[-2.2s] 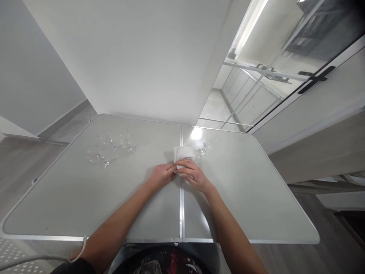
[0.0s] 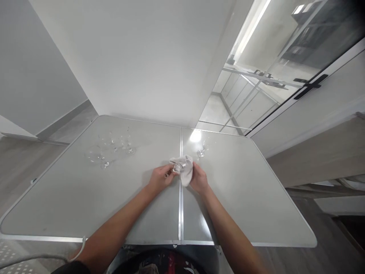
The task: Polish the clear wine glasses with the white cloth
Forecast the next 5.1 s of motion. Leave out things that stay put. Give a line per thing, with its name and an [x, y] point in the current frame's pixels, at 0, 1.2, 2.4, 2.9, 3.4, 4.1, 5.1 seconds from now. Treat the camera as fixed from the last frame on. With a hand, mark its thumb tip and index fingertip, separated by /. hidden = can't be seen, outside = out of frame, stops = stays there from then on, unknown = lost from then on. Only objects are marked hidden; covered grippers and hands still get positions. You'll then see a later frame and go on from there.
white cloth: [186, 171] [188, 164] [178, 175] [176, 175] [181, 174] [181, 177] [182, 166]
clear wine glass: [179, 167] [183, 169] [172, 164] [169, 165] [172, 164] [170, 166] [167, 161]
left hand: [176, 173]/[174, 171] [180, 176]/[179, 177] [168, 163]/[174, 157] [170, 164]/[170, 158] [173, 165]/[171, 157] [174, 169]/[170, 160] [174, 165]/[162, 155]
right hand: [191, 162]/[181, 162] [193, 158]/[186, 161] [175, 172]/[172, 172] [172, 174]/[171, 173] [176, 172]/[176, 172] [177, 174]/[173, 174] [181, 164]/[179, 162]

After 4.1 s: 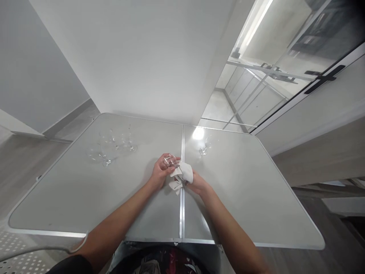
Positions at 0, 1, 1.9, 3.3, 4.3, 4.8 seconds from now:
white cloth: [182, 176] [183, 165] [184, 165] [190, 158] [182, 170] [184, 176]
clear wine glass: [171, 164] [168, 159] [169, 162] [176, 159] [168, 159] [178, 162]
left hand: [175, 168]/[171, 158] [175, 164]/[163, 153] [176, 164]/[171, 160] [177, 163]/[177, 160] [170, 159]/[171, 156] [176, 165]/[178, 160]
right hand: [178, 173]/[174, 173] [182, 162]/[180, 160] [183, 163]/[179, 161] [190, 160]/[187, 157] [181, 172]/[178, 166] [179, 169]/[178, 165]

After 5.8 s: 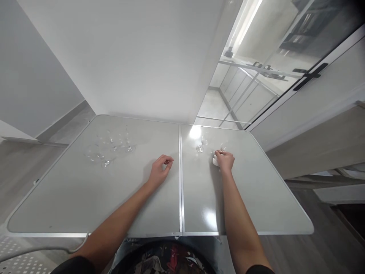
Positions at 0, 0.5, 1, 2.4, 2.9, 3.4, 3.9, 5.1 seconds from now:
white cloth: [216, 161] [220, 168] [203, 179] [185, 160] [189, 155] stops
clear wine glass: [96, 158] [96, 158] [97, 156] [179, 161] stops
left hand: [172, 162]/[174, 162] [131, 161]/[132, 159] [111, 157]/[91, 156] [178, 167]/[177, 157] [179, 165]/[176, 154] stops
right hand: [217, 152]/[218, 153] [222, 153]/[223, 155] [209, 168]/[207, 166] [186, 161]/[185, 150] [191, 156]/[190, 145] [188, 155]/[186, 146] stops

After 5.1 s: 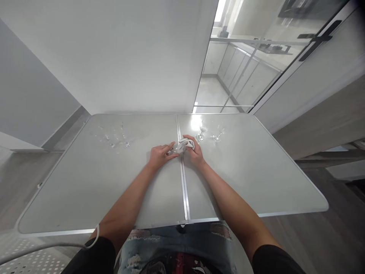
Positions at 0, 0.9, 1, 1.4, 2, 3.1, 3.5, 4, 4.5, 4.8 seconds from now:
white cloth: [185, 145] [191, 140] [194, 138] [185, 142] [183, 143] [182, 148] [185, 142] [179, 142] [185, 142] [186, 141]
clear wine glass: [177, 148] [180, 145] [181, 144] [179, 147] [180, 145] [178, 150] [181, 147] [172, 141] [179, 150] [183, 149]
left hand: [177, 155]/[174, 144] [178, 153]/[175, 142] [176, 151]/[176, 141] [173, 150]/[176, 147] [174, 150]/[173, 146] [173, 154]/[174, 155] [174, 150]/[172, 152] [167, 144]/[165, 146] [173, 153]/[173, 155] [176, 153]/[174, 155]
right hand: [187, 145]/[184, 137] [193, 140]/[193, 131] [196, 138]/[198, 129] [182, 151]/[179, 142] [193, 137]/[186, 136] [180, 151]/[177, 148] [192, 138]/[186, 137] [180, 149]/[177, 138] [179, 151]/[175, 147] [191, 138]/[187, 141]

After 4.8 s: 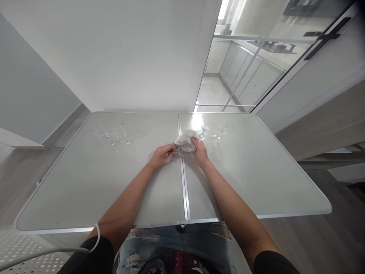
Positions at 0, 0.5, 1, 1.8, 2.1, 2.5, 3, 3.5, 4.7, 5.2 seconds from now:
white cloth: [186, 140] [189, 137] [181, 146] [175, 147] [174, 155] [174, 153] [174, 160] [176, 160] [173, 154] [173, 152]
clear wine glass: [184, 148] [180, 142] [173, 142] [171, 140] [170, 142] [168, 143] [167, 143] stops
left hand: [177, 152]/[174, 154] [174, 148]/[175, 147] [176, 151]/[179, 149] [175, 152]/[175, 143] [173, 150]/[174, 138] [169, 149]/[172, 137] [167, 147]/[170, 137] stops
right hand: [192, 137]/[188, 140] [204, 135]/[187, 134] [190, 141]/[182, 135] [177, 149]/[175, 142] [176, 152]/[174, 149] [175, 154]/[176, 152] [175, 150]/[175, 154] [176, 151]/[174, 153] [174, 153]/[175, 152] [173, 152]/[174, 151]

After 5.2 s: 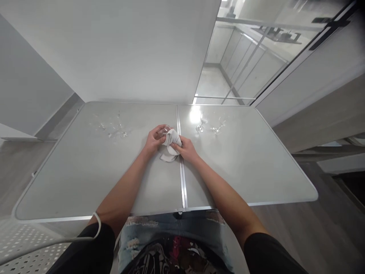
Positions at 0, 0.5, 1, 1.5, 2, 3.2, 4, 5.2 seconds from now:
white cloth: [171, 145] [171, 146] [172, 147] [174, 146] [178, 139] hidden [191, 132] [192, 131]
clear wine glass: [164, 133] [164, 134] [164, 133] [165, 133] [167, 134] [163, 130] [171, 139] [171, 140]
left hand: [166, 140]/[167, 128] [167, 140]/[167, 128] [166, 139]/[167, 128] [165, 139]/[166, 128] [165, 138]/[165, 127] [168, 138]/[161, 126] [176, 146]/[173, 135] [172, 140]/[175, 135]
right hand: [172, 145]/[172, 144] [171, 146]/[172, 143] [173, 144]/[173, 145] [175, 141]/[174, 144] [180, 136]/[180, 140] unknown

